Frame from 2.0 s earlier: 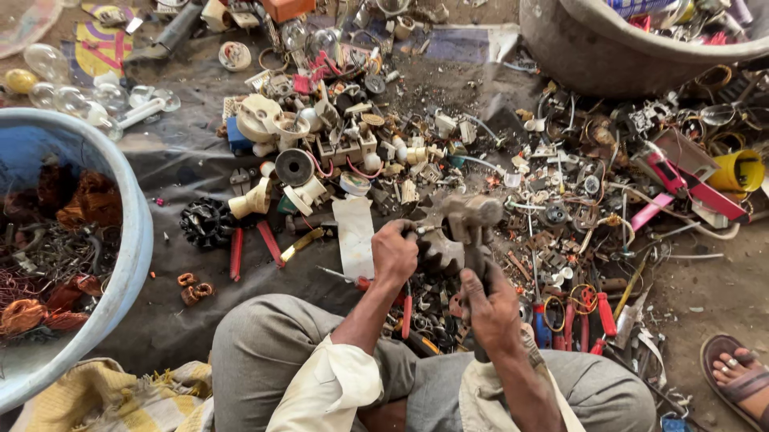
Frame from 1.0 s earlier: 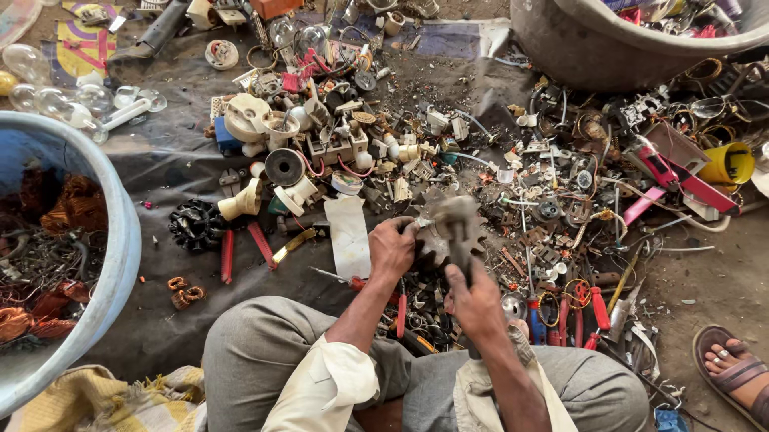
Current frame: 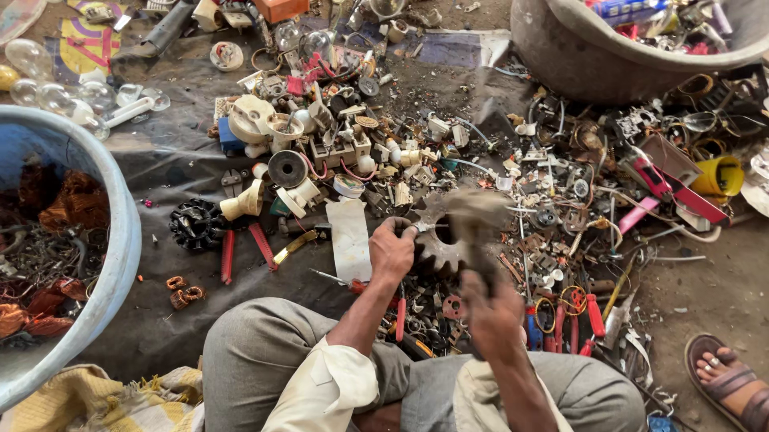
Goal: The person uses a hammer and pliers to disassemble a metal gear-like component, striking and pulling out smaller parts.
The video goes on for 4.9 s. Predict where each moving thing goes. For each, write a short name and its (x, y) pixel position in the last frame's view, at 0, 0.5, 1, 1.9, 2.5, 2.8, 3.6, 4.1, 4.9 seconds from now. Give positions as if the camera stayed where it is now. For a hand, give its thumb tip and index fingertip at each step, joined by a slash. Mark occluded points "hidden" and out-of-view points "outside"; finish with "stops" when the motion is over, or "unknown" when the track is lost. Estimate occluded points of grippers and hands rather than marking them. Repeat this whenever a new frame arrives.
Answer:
steel hammer: (478, 250) (485, 247) (480, 250) (450, 255) (472, 264) (469, 275) (478, 286) (478, 280) (481, 278)
small metal component: (419, 226) (416, 229) (416, 230) (404, 237) (411, 228) hidden hidden hidden hidden
white rectangular sheet: (348, 240) (348, 240) (348, 240) (348, 240) (348, 240) (348, 240) (348, 235) (359, 234) (346, 264)
red-handled pliers: (399, 306) (399, 306) (399, 306) (399, 306) (399, 306) (399, 306) (399, 306) (399, 306) (422, 299)
left hand: (413, 226)/(409, 224) (413, 224)/(403, 221) (414, 226)/(405, 224) (403, 233)/(396, 231) (402, 221)/(396, 225) (365, 237)/(349, 224) (386, 270)/(374, 257) (380, 269)/(369, 248) (399, 289)/(396, 272)
right hand: (470, 273)/(471, 260) (479, 271)/(483, 263) (473, 270)/(473, 254) (443, 281)/(452, 283) (469, 279)/(464, 286) (455, 284)/(457, 288) (462, 292)/(469, 296) (461, 287)/(467, 292) (462, 285)/(466, 290)

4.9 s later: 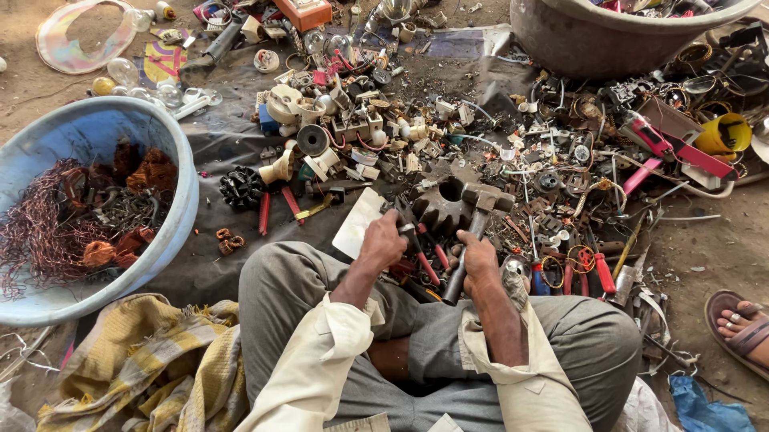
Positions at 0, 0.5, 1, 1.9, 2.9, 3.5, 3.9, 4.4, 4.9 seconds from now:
steel hammer: (477, 226) (470, 226) (466, 215) (462, 212) (506, 137) (467, 171) (572, 134) (604, 142) (630, 127)
flat dark metal block: (394, 216) (407, 162) (421, 147) (422, 153) (423, 159) (423, 162) (424, 161) (429, 158) (433, 163)
white rectangular sheet: (359, 223) (345, 214) stops
left hand: (404, 240)/(403, 227) (412, 165)/(403, 151) (429, 155)/(421, 140) (426, 163)/(423, 144) (426, 169)/(423, 154) (424, 174)/(425, 159) (426, 173)/(422, 161) (428, 171)/(426, 156) (432, 174)/(429, 160)
right hand: (460, 232)/(465, 238) (454, 232)/(457, 241) (449, 225)/(450, 230) (445, 222)/(446, 227) (484, 167)/(498, 156) (465, 192)/(476, 193) (513, 176)/(519, 177) (506, 171)/(517, 160) (527, 158)/(531, 152)

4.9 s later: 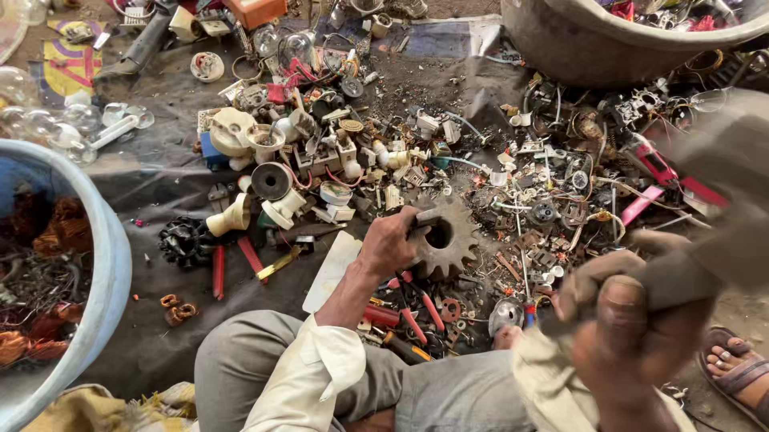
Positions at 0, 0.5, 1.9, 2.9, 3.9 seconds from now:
steel hammer: (703, 264) (727, 317) (497, 250) (476, 263) (473, 262)
flat dark metal block: (427, 217) (425, 219) (416, 224) (394, 197) (416, 216)
left hand: (425, 230)/(422, 213) (422, 230)/(417, 218) (418, 232)/(414, 218) (402, 199)/(398, 190) (423, 227)/(420, 213)
right hand: (560, 277)/(560, 258) (539, 280)/(544, 262) (485, 284)/(493, 282) (470, 279)/(467, 294) (466, 276)/(463, 292)

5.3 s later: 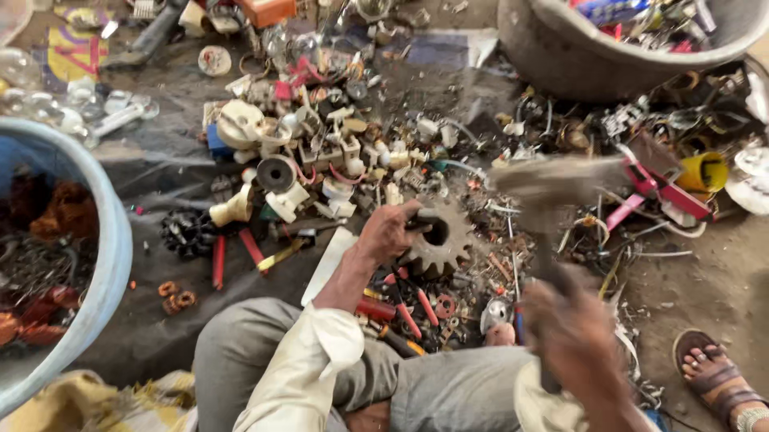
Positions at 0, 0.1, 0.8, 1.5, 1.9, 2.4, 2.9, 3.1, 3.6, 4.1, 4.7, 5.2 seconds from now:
steel hammer: (547, 240) (715, 350) (704, 346) (482, 251) (479, 274) (483, 272) (463, 266) (459, 253) (471, 239) (463, 245) (437, 240) (445, 243)
small metal component: hidden hidden hidden hidden hidden (410, 227) (403, 226) (402, 227) (401, 228) (404, 222) (392, 230) (396, 230)
flat dark metal block: (423, 217) (429, 218) (427, 219) (431, 223) (408, 201) (359, 216) hidden hidden hidden hidden hidden hidden
left hand: (428, 224)/(430, 208) (430, 227)/(431, 215) (427, 228)/(425, 218) (425, 227)/(421, 223) (416, 202)/(416, 195) (365, 219)/(353, 226) (399, 228)/(388, 220) (399, 231)/(394, 228) (401, 233)/(395, 226) (401, 232)/(395, 226) (391, 235)/(394, 225) (395, 232)/(393, 223)
right hand: (529, 283)/(525, 280) (552, 285)/(550, 271) (498, 283)/(502, 275) (485, 289)/(493, 304) (475, 292)/(470, 308) (473, 287)/(469, 303) (455, 292)/(458, 303) (452, 289)/(466, 282) (456, 275)/(466, 276) (446, 277)/(457, 273) (439, 272)/(447, 279) (440, 276)/(448, 283)

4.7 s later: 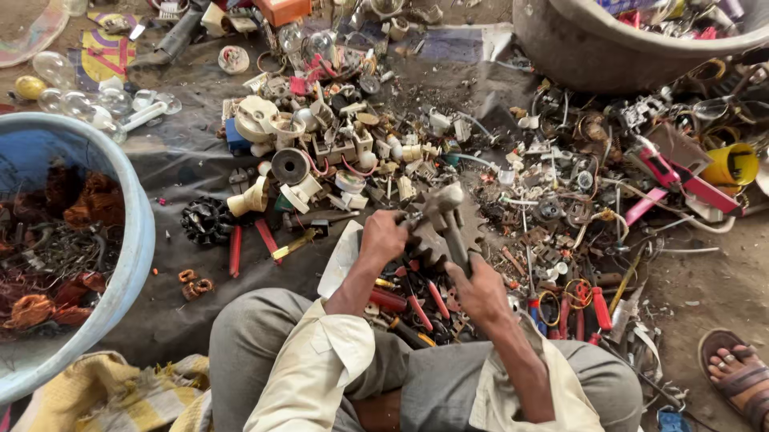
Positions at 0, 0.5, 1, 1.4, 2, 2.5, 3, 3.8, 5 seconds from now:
steel hammer: (453, 234) (460, 237) (463, 234) (452, 240) (468, 254) stops
small metal component: (408, 223) (412, 223) (416, 221) (400, 218) (409, 220) (438, 267) (438, 307) (439, 300) (408, 287)
left hand: (407, 228)/(411, 219) (411, 225)/(409, 217) (411, 227)/(409, 216) (397, 215)/(400, 215) (414, 221)/(411, 216) (431, 273)/(430, 266) (432, 302)/(435, 300) (430, 299)/(437, 295) (404, 262)/(412, 268)
right hand: (454, 264)/(462, 272) (455, 267)/(462, 276) (457, 268)/(462, 270) (447, 267)/(455, 275) (456, 280)/(460, 287) (449, 281)/(459, 259) (445, 309)/(441, 298) (450, 305)/(446, 297) (499, 299)/(497, 289)

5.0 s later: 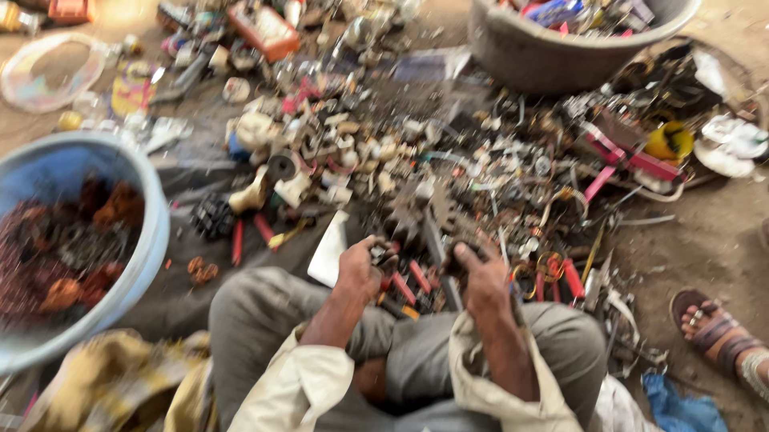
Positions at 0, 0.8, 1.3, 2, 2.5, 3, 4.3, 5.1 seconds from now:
steel hammer: (431, 228) (431, 228) (431, 228) (431, 218) (435, 205) (433, 204) (438, 196) (420, 207)
small metal component: (381, 253) (430, 228) (416, 231) (383, 211) (387, 205) stops
left hand: (376, 232)/(383, 236) (429, 236)/(437, 233) (411, 231)/(423, 229) (383, 209)/(385, 208) (386, 205)/(388, 205) stops
right hand: (458, 247)/(457, 242) (443, 236)/(437, 228) (419, 239)/(415, 236) (431, 240)/(448, 234) (428, 232)/(439, 238) (425, 230)/(440, 227) (430, 222)/(446, 202) (420, 233)/(433, 220)

